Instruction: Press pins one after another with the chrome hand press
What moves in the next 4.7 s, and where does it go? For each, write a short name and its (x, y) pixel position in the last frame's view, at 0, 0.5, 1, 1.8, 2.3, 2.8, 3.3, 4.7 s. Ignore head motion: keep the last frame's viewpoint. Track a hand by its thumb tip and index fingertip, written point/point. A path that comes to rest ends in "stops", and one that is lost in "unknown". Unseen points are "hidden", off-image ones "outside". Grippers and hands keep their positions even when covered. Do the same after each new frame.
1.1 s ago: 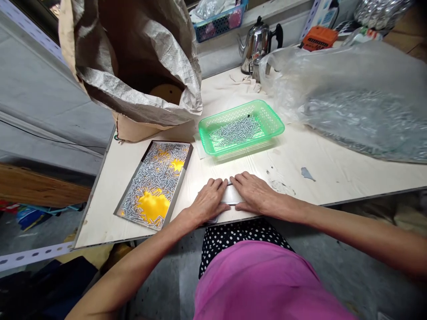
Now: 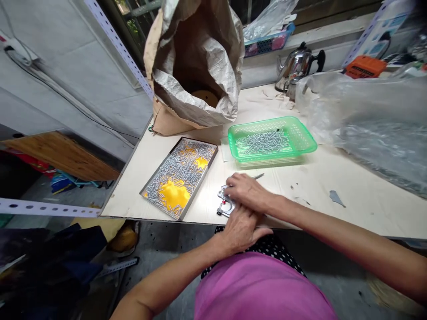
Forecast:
chrome hand press: (228, 202) (226, 203) (229, 199) (235, 195) (237, 194) (238, 199) (239, 201) (258, 197)
small silver pin: hidden hidden hidden (223, 204) (224, 204) (228, 212) (229, 213) hidden
left hand: (274, 238)/(270, 215) (172, 191)/(174, 192) (177, 186)/(179, 190) (227, 200)/(220, 206) (231, 205)/(221, 208) (237, 213)/(224, 217) (237, 214)/(225, 218) (251, 206)/(253, 192)
right hand: (233, 192)/(233, 193) (222, 172)/(220, 175) (237, 204)/(238, 205) (251, 206)/(246, 208) (256, 207)/(246, 209) (248, 212)/(243, 190) (249, 213)/(244, 184) (259, 207)/(261, 197)

